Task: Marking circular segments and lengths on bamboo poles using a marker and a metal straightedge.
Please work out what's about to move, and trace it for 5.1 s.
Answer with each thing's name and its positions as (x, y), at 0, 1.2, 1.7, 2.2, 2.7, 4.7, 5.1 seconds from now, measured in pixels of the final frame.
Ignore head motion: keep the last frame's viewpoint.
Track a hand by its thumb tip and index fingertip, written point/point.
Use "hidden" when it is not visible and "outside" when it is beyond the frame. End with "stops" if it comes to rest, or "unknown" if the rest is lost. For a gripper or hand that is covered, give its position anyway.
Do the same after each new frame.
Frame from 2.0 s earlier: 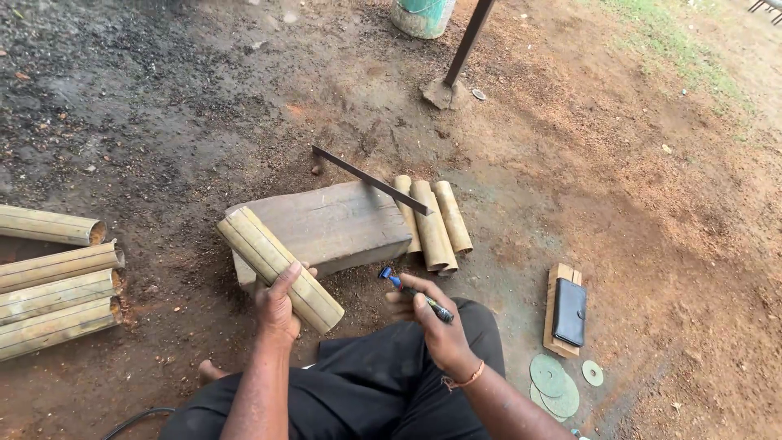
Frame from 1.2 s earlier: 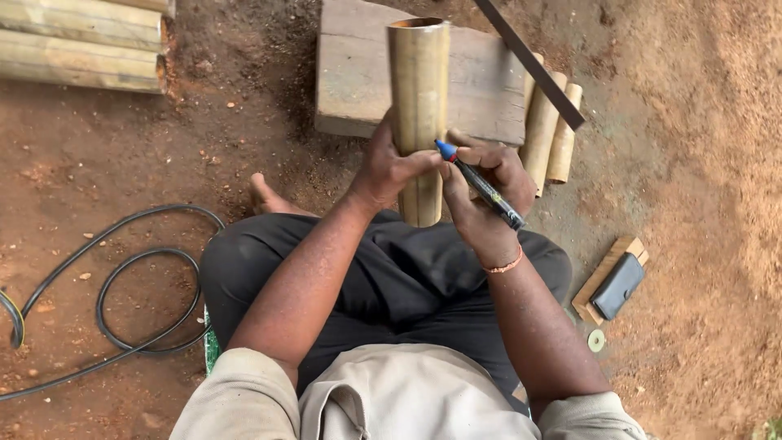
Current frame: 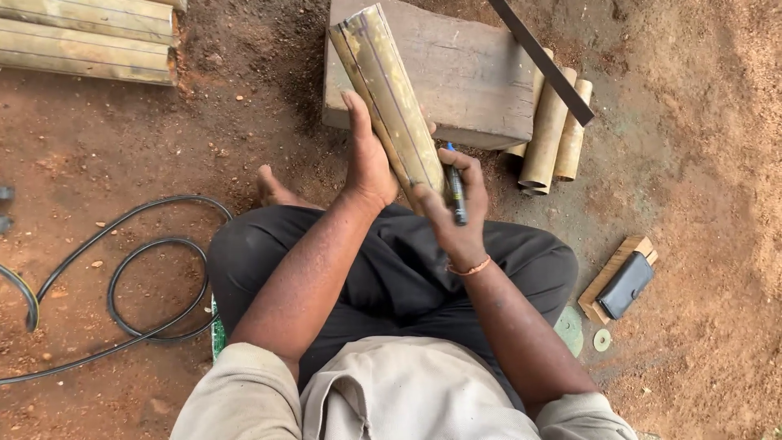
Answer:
black marker with blue tip: (455, 185) (452, 189) (459, 192) (457, 204) (488, 202) (595, 160) (527, 173)
bamboo tube with lengthwise lines: (389, 110) (402, 116) (450, 124) (412, 127) (343, 88) hidden outside
plain bamboo tube: (547, 128) (547, 128) (547, 128) (547, 128) (547, 128) (587, 127) (479, 99)
left hand: (341, 100)/(407, 93) (334, 98)/(400, 89) (343, 83)/(419, 95) (351, 92)/(423, 108) (271, 50)/(335, 39) (439, 174)/(439, 146) (512, 144)/(495, 79)
right hand: (424, 186)/(447, 156) (426, 193)/(443, 162) (430, 189)/(446, 165) (421, 201)/(448, 176) (457, 193)/(480, 168) (557, 154)/(572, 140) (493, 163)/(533, 124)

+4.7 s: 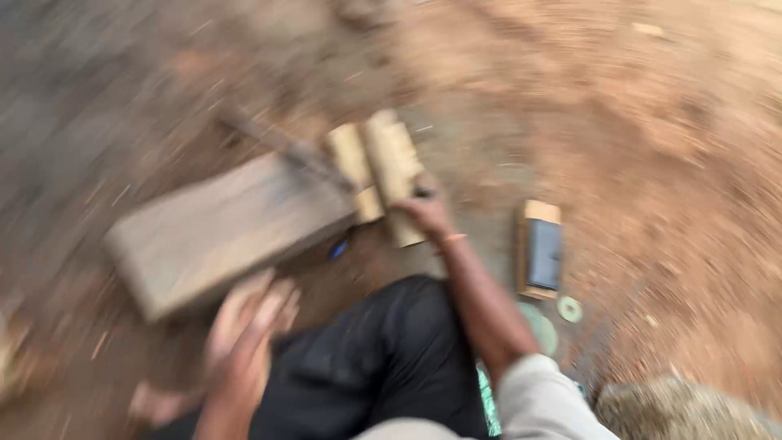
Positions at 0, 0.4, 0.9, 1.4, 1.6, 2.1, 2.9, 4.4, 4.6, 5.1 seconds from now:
black marker with blue tip: (422, 189) (323, 272) (382, 275) (270, 282) (268, 276) (262, 274) (300, 259) (259, 301) (263, 286) (263, 276)
plain bamboo tube: (396, 171) (236, 252) (219, 275) (233, 278) (237, 280) (236, 279) (177, 265) (188, 272) (178, 273) (192, 265)
left hand: (265, 314)/(266, 282) (280, 269)/(237, 230) (259, 276)/(199, 252) (270, 278)/(209, 259) (272, 278)/(210, 258) (274, 279)/(212, 257) (208, 278)/(154, 239) (192, 277)/(161, 234) (208, 266)/(151, 235) (208, 258)/(179, 232)
right hand: (388, 206)/(397, 185) (295, 280)/(295, 237) (353, 278)/(351, 259) (227, 287)/(228, 266) (227, 284)/(227, 263) (224, 283)/(223, 270) (258, 269)/(263, 250) (217, 296)/(235, 279) (221, 287)/(236, 269) (224, 274)/(231, 254)

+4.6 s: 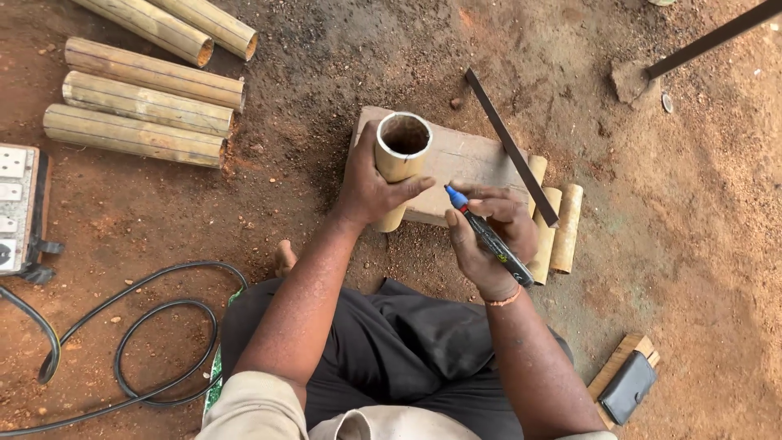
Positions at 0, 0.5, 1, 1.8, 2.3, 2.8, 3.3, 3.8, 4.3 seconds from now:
black marker with blue tip: (489, 236) (491, 227) (518, 270) (555, 278) (545, 219) (567, 184) (460, 231) (452, 237) (449, 239)
plain bamboo tube: (397, 171) (401, 171) (400, 190) (378, 136) (358, 106) (353, 93) (350, 90) (365, 111) (367, 116)
left hand: (432, 184)/(406, 128) (431, 177)/(412, 139) (423, 181)/(409, 144) (418, 156)/(397, 110) (397, 130)/(381, 84) (396, 122)/(378, 72) (409, 122)/(366, 46) (468, 79)/(426, 35) (461, 113)/(436, 70)
right hand: (449, 211)/(478, 207) (457, 202)/(482, 192) (483, 254)/(499, 234) (542, 258)/(554, 246) (533, 206)/(533, 188) (551, 171)/(546, 128) (446, 222)/(447, 210) (432, 230)/(439, 218) (430, 234)/(437, 220)

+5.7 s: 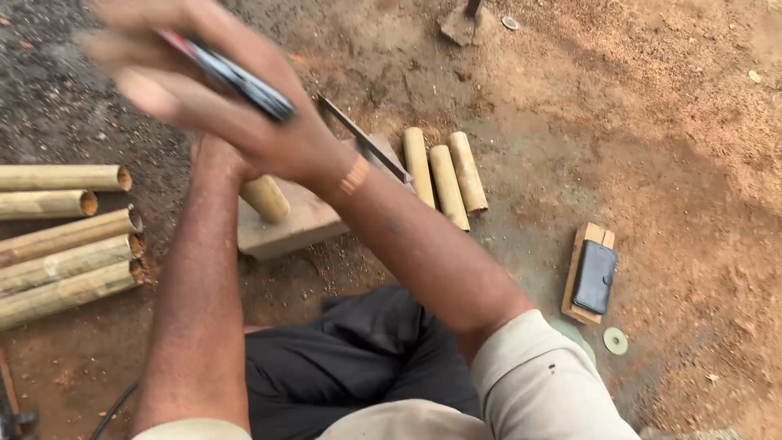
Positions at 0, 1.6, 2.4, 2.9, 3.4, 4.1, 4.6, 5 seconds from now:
black marker with blue tip: (226, 73) (381, 287) (389, 292) (382, 277) stops
plain bamboo tube: (259, 192) (270, 211) (255, 203) stops
left hand: (302, 126)/(282, 101) (310, 176)/(284, 153) unknown
right hand: (186, 131)/(165, 62) (366, 295)/(366, 281) (373, 301)/(376, 287) (368, 283)/(369, 272) (369, 286)/(370, 272) (364, 285)/(366, 271) stops

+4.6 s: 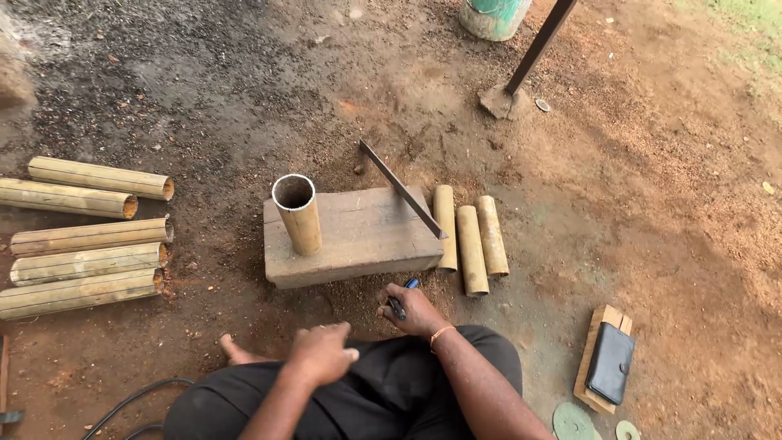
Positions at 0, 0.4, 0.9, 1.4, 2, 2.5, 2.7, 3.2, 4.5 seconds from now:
left hand: (356, 354)/(343, 336) (312, 388)/(291, 388) (407, 369)/(402, 328) (69, 248)/(73, 50) (403, 428)/(390, 351) (420, 404)/(403, 339) (373, 402)/(353, 361) outside/(361, 418) (368, 435)/(352, 405)

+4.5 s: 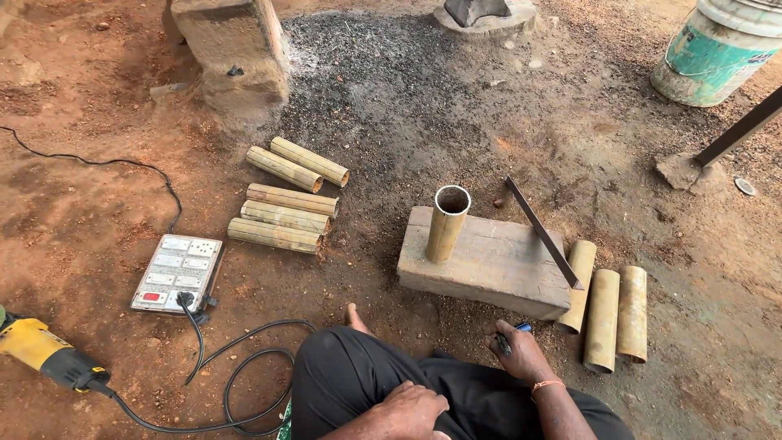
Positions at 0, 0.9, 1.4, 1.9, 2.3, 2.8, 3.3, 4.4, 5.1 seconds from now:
black marker with blue tip: (502, 345) (503, 342) (499, 343) (496, 343) (494, 347) (501, 340) (758, 290) outside (653, 194)
left hand: outside/(439, 410) outside/(438, 410) (359, 334)/(339, 323) (344, 327)/(336, 325) (345, 323)/(338, 321) (344, 316)/(332, 312) (341, 317)/(329, 308) (341, 311)/(330, 300) (343, 310)/(331, 299)
right hand: (485, 340)/(489, 334) (486, 339)/(488, 333) (483, 341)/(485, 334) (479, 345)/(484, 334) (482, 346)/(484, 336) (492, 345)/(490, 327) (757, 283)/(748, 250) (747, 143)/outside (599, 227)/(622, 167)

